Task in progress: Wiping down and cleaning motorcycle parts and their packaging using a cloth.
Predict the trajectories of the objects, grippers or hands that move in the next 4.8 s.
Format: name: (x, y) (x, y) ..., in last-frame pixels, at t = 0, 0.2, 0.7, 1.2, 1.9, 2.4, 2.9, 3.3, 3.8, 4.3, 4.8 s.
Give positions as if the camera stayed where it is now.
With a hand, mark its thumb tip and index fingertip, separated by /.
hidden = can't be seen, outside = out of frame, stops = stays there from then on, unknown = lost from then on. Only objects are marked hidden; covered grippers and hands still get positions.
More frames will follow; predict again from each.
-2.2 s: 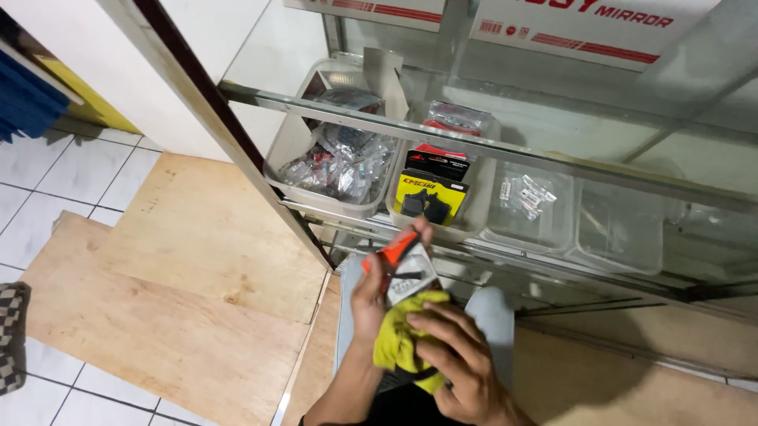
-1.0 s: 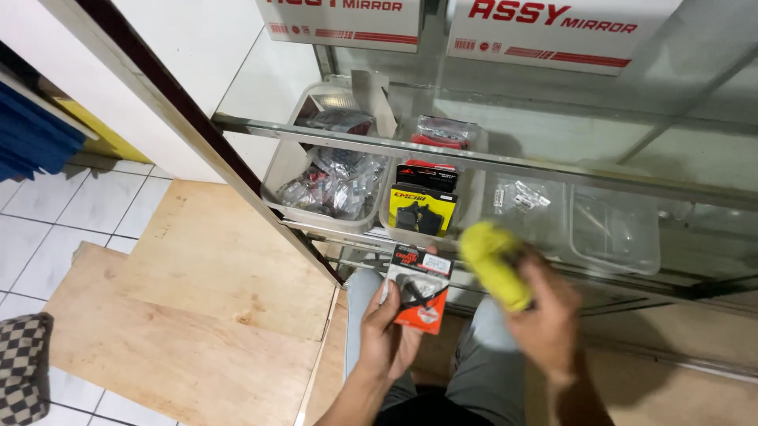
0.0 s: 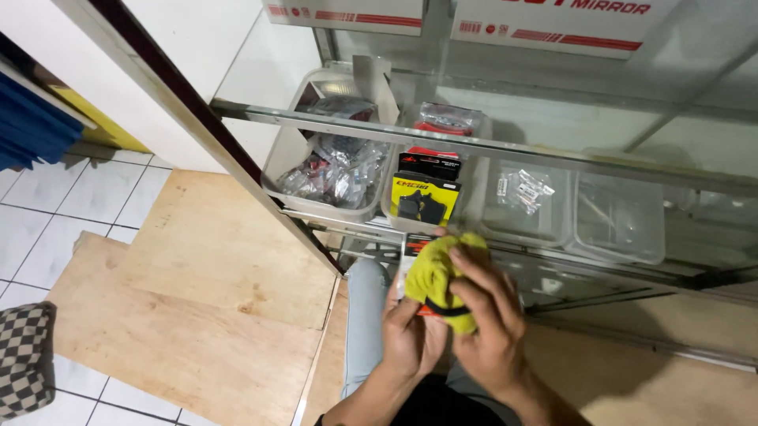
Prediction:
yellow cloth with black trim: (443, 278) (419, 329) (436, 274) (465, 331) (449, 349) (434, 285) (460, 266) (401, 316) (426, 267) (430, 297) (426, 277)
orange and black carded parts pack: (415, 263) (412, 262) (407, 265) (418, 274) (410, 266) (410, 256) (416, 271) (386, 253) (400, 256) (416, 255) (408, 257)
left hand: (422, 291)/(426, 250) (386, 277)/(407, 262) (411, 288)/(423, 252) (401, 277)/(424, 250) (386, 267)/(409, 244) (388, 274)/(404, 281) (393, 272)/(417, 252) (358, 254)/(387, 221) (393, 268)/(410, 255) (396, 260)/(424, 237) (402, 279)/(413, 253)
right hand: (443, 295)/(450, 285) (428, 365)/(422, 334) (451, 295)/(438, 271) (475, 345)/(471, 313) (464, 365)/(451, 338) (447, 322)/(438, 302) (488, 298)/(473, 263) (420, 345)/(407, 324) (437, 285)/(427, 266) (436, 325)/(424, 310) (446, 298)/(436, 280)

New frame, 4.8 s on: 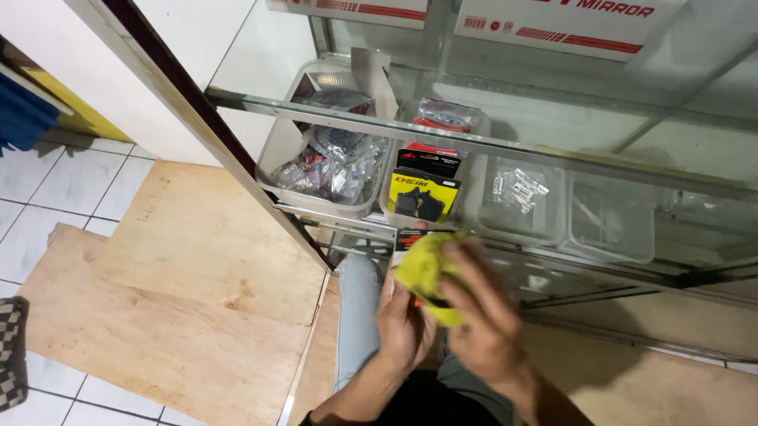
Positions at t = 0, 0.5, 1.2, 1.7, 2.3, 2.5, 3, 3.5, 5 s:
yellow cloth with black trim: (429, 275) (478, 296) (478, 301) (450, 324) (489, 337) (484, 339) (477, 337) (475, 335) (494, 340)
orange and black carded parts pack: (409, 254) (405, 259) (397, 265) (393, 270) (426, 200) (430, 203) (431, 202) (420, 199) (420, 199)
left hand: (402, 277)/(412, 250) (381, 264)/(399, 243) (371, 271)/(389, 235) (370, 271)/(391, 248) (425, 211)/(421, 190) (419, 208)/(417, 186) (408, 196)/(414, 185) (362, 182)/(370, 162) (417, 291)/(412, 285)
right hand: (448, 296)/(439, 279) (486, 318)/(486, 282) (488, 320)/(484, 291) (463, 342)/(451, 315) (496, 354)/(491, 320) (493, 357)/(490, 324) (489, 358)/(488, 327) (485, 353)/(479, 319) (500, 358)/(504, 321)

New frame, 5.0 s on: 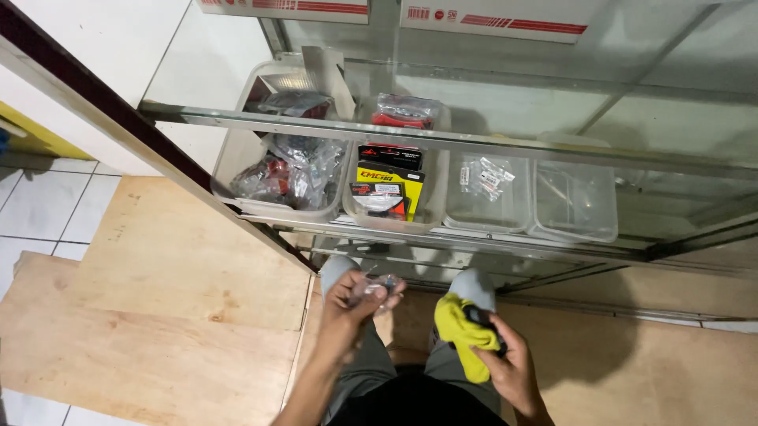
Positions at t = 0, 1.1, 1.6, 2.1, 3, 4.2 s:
yellow cloth with black trim: (465, 334) (430, 321) (446, 319) (465, 301) (498, 293) (448, 292)
small clear parts bag with white label: (378, 289) (419, 290) (430, 294) (432, 311) (413, 293) (394, 296)
left hand: (382, 293)/(375, 288) (421, 309)/(433, 287) (422, 304)/(434, 278) (417, 306)/(436, 288) (398, 295)/(414, 270) (371, 294)/(393, 272)
right hand: (473, 351)/(474, 314) (424, 340)/(424, 336) (447, 333)/(462, 319) (470, 309)/(474, 295) (499, 299)/(514, 287) (459, 307)/(451, 295)

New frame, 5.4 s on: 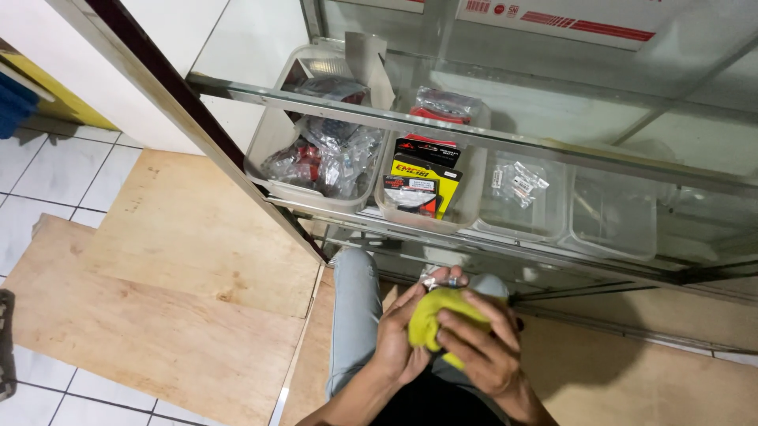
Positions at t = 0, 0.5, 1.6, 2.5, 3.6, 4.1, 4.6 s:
yellow cloth with black trim: (441, 319) (474, 307) (491, 289) (486, 291) (450, 315) (451, 295) (489, 292)
small clear parts bag with white label: (439, 280) (437, 285) (451, 293) (445, 287) (430, 271) (430, 268) (434, 279)
left hand: (426, 292)/(447, 271) (419, 282)/(441, 260) (430, 287)/(455, 269) (422, 280)/(451, 263) (412, 272)/(433, 249) (436, 290)/(446, 257) (415, 275)/(438, 254)
right hand: (437, 343)/(434, 333) (476, 317)/(485, 313) (497, 297)/(497, 289) (487, 299)/(500, 294) (462, 332)/(458, 307) (465, 325)/(458, 289) (494, 313)/(500, 276)

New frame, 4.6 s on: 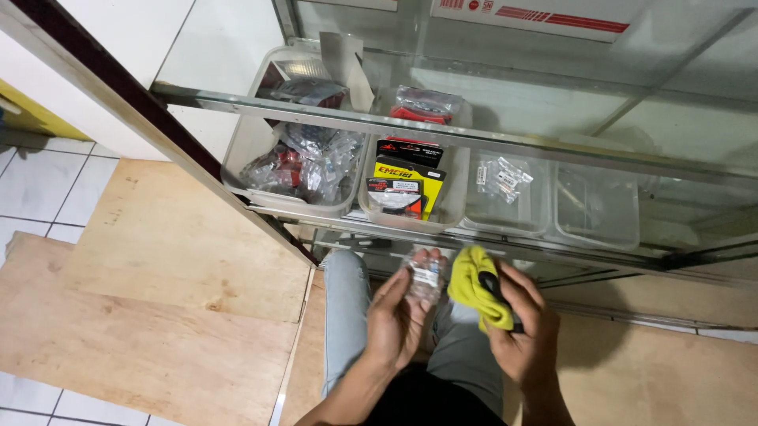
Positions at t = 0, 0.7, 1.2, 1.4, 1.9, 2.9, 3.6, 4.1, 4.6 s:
yellow cloth with black trim: (480, 288) (488, 297) (449, 319) (484, 288) (449, 327) (469, 285) (466, 286) (454, 321) (429, 299)
small clear parts bag with white label: (425, 277) (426, 276) (410, 270) (424, 276) (421, 277) (432, 281) (429, 282) (423, 276) (422, 264)
left hand: (405, 274)/(428, 252) (406, 274)/(426, 252) (389, 271)/(408, 245) (406, 274)/(424, 249) (402, 273)/(421, 251) (412, 275)/(439, 256) (410, 273)/(437, 256) (402, 271)/(426, 252) (405, 274)/(423, 251)
right hand: (485, 309)/(490, 271) (494, 319)/(504, 284) (456, 335)/(451, 301) (487, 305)/(506, 277) (459, 345)/(446, 313) (481, 306)/(476, 271) (475, 304)/(473, 268) (466, 337)/(447, 302) (450, 329)/(429, 292)

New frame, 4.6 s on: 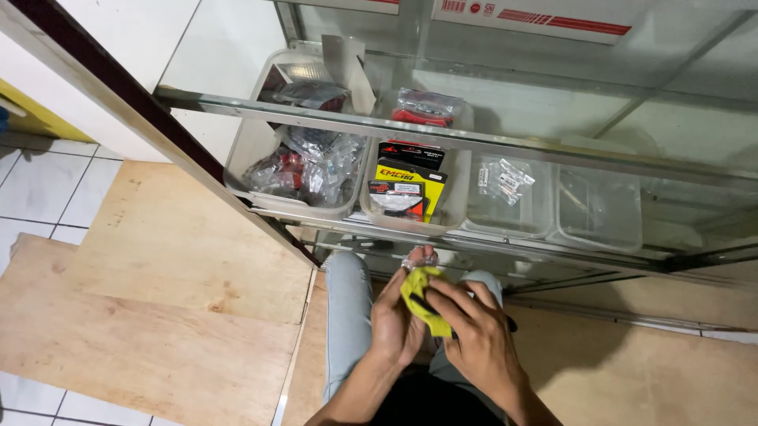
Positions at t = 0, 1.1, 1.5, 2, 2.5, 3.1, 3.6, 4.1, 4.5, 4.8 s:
yellow cloth with black trim: (426, 299) (460, 332) (450, 329) (450, 328) (436, 298) (454, 291) (450, 322) (425, 314) (441, 288) (427, 311)
small clear parts bag with white label: (419, 264) (427, 281) (430, 296) (423, 293) (409, 275) (419, 282) (419, 274) (428, 275) (431, 273) (434, 271)
left hand: (403, 274)/(420, 251) (407, 278)/(433, 257) (414, 291)/(437, 254) (409, 279)/(438, 270) (409, 275)/(433, 278) (405, 274)/(431, 254) (396, 266)/(430, 248) (388, 267)/(435, 255) (403, 275)/(435, 267) (390, 267)/(438, 250)
right hand: (448, 329)/(427, 292) (478, 343)/(465, 269) (462, 340)/(451, 295) (460, 334)/(444, 297) (443, 312)/(446, 297) (458, 307)/(461, 278) (469, 345)/(464, 309) (432, 335)/(419, 304) (460, 307)/(447, 274) (439, 330)/(429, 298)

